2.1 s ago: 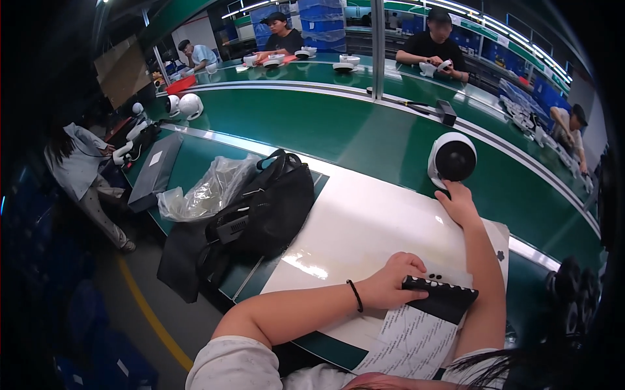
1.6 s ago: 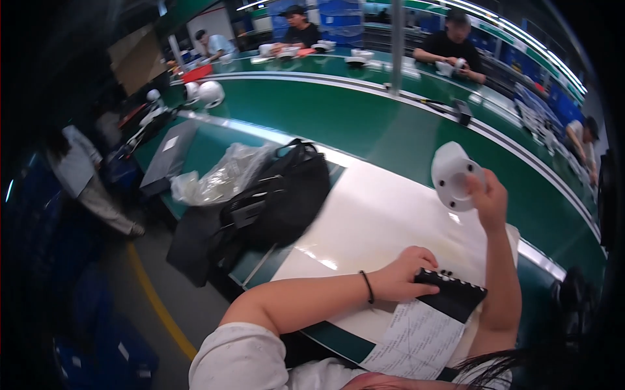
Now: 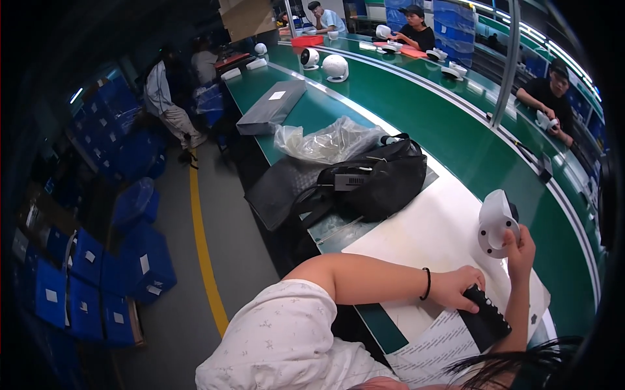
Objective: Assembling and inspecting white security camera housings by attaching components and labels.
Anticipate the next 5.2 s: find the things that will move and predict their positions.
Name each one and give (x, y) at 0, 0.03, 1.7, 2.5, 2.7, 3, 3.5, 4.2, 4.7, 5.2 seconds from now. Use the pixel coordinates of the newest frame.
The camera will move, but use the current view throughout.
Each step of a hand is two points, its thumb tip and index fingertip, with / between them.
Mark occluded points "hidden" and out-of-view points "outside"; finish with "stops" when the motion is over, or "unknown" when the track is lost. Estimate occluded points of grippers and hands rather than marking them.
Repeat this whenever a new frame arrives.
white security camera housing: (497, 223) (497, 224) hidden (505, 226) (502, 241) (496, 245) (498, 243) (499, 245) (503, 246) (511, 254)

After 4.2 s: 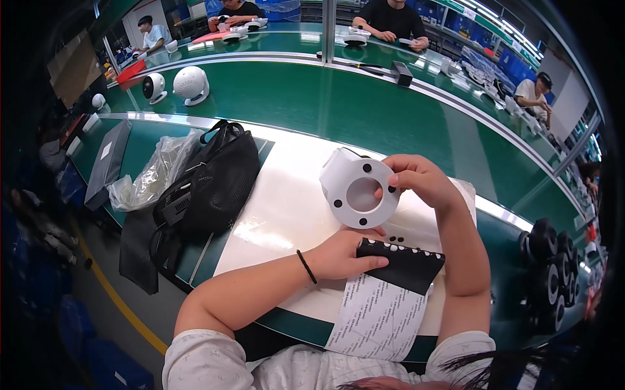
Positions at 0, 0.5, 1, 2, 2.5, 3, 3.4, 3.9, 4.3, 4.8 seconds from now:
white security camera housing: (359, 189) (366, 187) (384, 187) (359, 191) (359, 189) (357, 189) (353, 189) (359, 193) (363, 194) (365, 194)
right hand: (391, 179)/(374, 175) (394, 169)/(379, 167) (398, 157)/(390, 164) (373, 186)/(371, 176) (375, 188)/(375, 180) (372, 193)/(372, 188) (373, 188)/(371, 182) (381, 182)/(379, 176) (400, 190)/(376, 176) (395, 203)/(375, 182)

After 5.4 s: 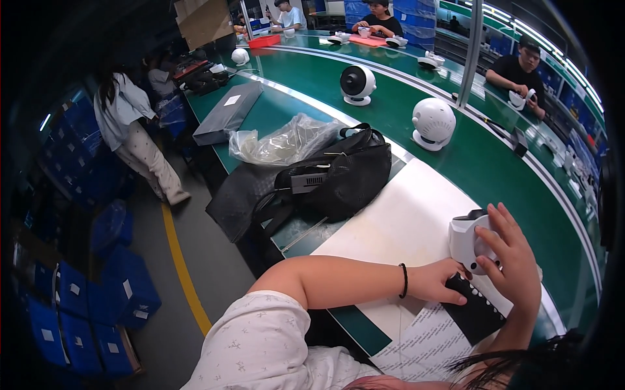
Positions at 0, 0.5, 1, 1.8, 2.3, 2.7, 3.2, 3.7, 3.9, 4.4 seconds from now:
white security camera housing: (472, 241) (468, 240) (459, 248) (465, 255) (461, 252) (464, 254) (480, 254) (532, 252) (549, 259) (566, 239)
left hand: (462, 302)/(459, 296) (462, 302)/(460, 296) (459, 303)/(464, 289) (461, 302)/(465, 289) (462, 301)/(461, 292) (461, 302)/(462, 292) (461, 304)/(465, 292) (451, 302)/(469, 279) (452, 303)/(481, 268) (451, 303)/(460, 296)
right hand: (485, 263)/(483, 234) (484, 261)/(483, 232) (484, 260)/(484, 231) (488, 260)/(489, 229) (490, 260)/(491, 232) (490, 259)/(491, 235) (495, 254)/(497, 233) (503, 247)/(504, 239) (525, 249)/(525, 244) (544, 235)/(547, 238)

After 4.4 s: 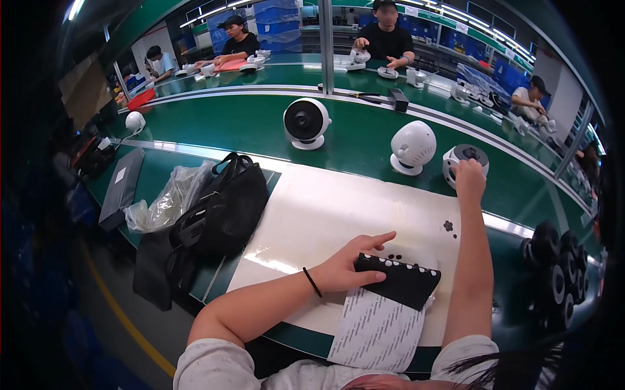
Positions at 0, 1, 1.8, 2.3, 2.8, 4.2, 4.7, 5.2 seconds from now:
white security camera housing: (465, 164) (491, 165) (538, 217) stops
white security camera housing: (413, 147) (413, 147) (458, 153) (438, 201) (405, 282) (407, 273) (399, 280) (395, 283)
black adhesive pad sheet with white backing: (386, 302) (386, 302) (384, 300) (387, 329) (386, 355) (377, 322) (375, 330) (370, 341)
left hand: (379, 278)/(386, 267) (376, 278)/(389, 249) (374, 277)/(385, 253) (375, 313)/(394, 304) (371, 348)/(397, 339) (365, 302)/(357, 298) (367, 316)/(373, 307) (359, 330)/(376, 322)
right hand: (456, 168)/(461, 169) (447, 184)/(451, 189) (433, 176)/(438, 169) (467, 181)/(462, 183) (424, 265)/(425, 250) (427, 320)/(430, 307) (432, 292)/(440, 257) (430, 281)/(415, 251)

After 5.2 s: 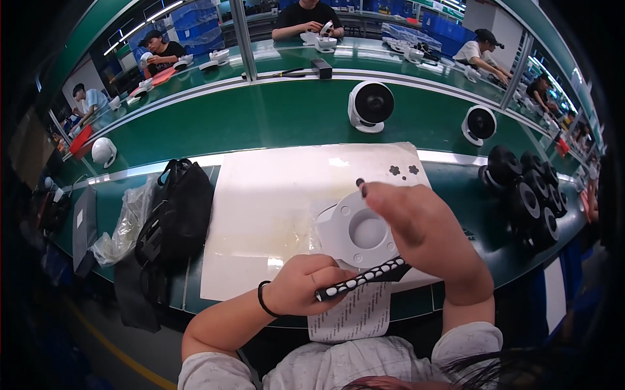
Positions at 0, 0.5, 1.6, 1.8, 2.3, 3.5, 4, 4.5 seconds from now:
white security camera housing: (355, 230) (359, 229) (356, 230) (355, 236) (353, 243) (361, 241) stops
white security camera housing: (371, 105) (371, 105) (371, 105) (371, 105) (420, 90) (320, 87) (305, 94) (295, 76)
small black round pad: hidden (379, 198) (368, 202) (369, 211) (367, 219) (378, 216) stops
small black round pad: (359, 182) (381, 147) hidden hidden hidden (341, 97) (341, 101) (337, 104)
small black round pad: (364, 191) (426, 136) hidden hidden hidden (349, 74) (351, 74) (345, 79)
left hand: (341, 290)/(353, 276) (340, 295)/(353, 278) (339, 293)/(356, 277) (336, 297)/(358, 281) (330, 298)/(356, 284) (336, 301)/(361, 278) (330, 303)/(360, 280) (330, 302)/(361, 281)
right hand: (392, 219)/(362, 190) (411, 192)/(419, 137) (386, 146)/(389, 123) (374, 136)/(383, 121) (369, 125)/(385, 116) (385, 79)/(351, 83) (391, 85)/(351, 82) (385, 89)/(348, 85)

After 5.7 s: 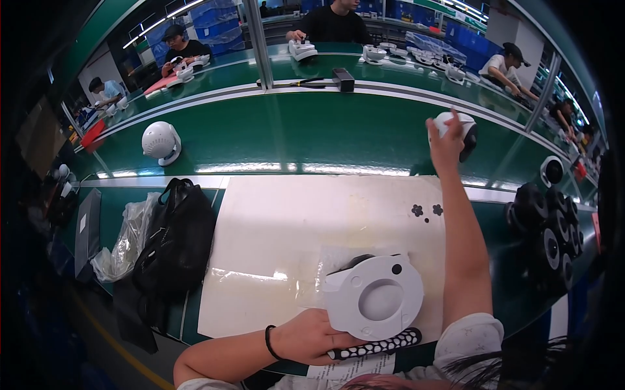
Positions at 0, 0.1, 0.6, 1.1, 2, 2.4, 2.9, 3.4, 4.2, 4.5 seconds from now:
white security camera housing: (374, 295) (379, 294) (376, 293) (376, 286) (370, 287) (376, 283) (370, 282) (368, 282) (357, 285) (354, 285)
white security camera housing: (455, 135) (454, 145) (431, 135) (429, 181) stops
black adhesive pad sheet with white backing: (366, 355) (371, 354) (367, 354) (362, 353) (358, 357) (357, 357) (351, 357) (346, 358) (344, 357) (341, 355)
small black round pad: (396, 269) (401, 268) (399, 267) (400, 255) (407, 253) (410, 252) (405, 252) (402, 254) (381, 256) (379, 257)
small black round pad: hidden hidden hidden hidden (356, 281) (375, 261) (370, 260) (365, 262) (341, 264) (338, 265)
small black round pad: hidden hidden hidden hidden (360, 233) (376, 308) (367, 325) (373, 317) (352, 317) (348, 318)
left hand: (334, 355)/(368, 339) (340, 356)/(371, 339) (345, 356)/(370, 338) (344, 349)/(369, 333) (348, 348)/(370, 334) (346, 348)/(367, 334) (343, 347)/(365, 333) (342, 347)/(361, 335) (337, 349)/(344, 338) (332, 345)/(340, 334)
right hand: (429, 123)/(452, 111) (416, 136)/(437, 119) (383, 165)/(400, 138) (414, 212)/(421, 148) (382, 283)/(359, 245) (377, 321)/(378, 310) (378, 338)/(381, 325) (373, 347)/(372, 330) (393, 328)/(375, 304) (391, 332)/(371, 305)

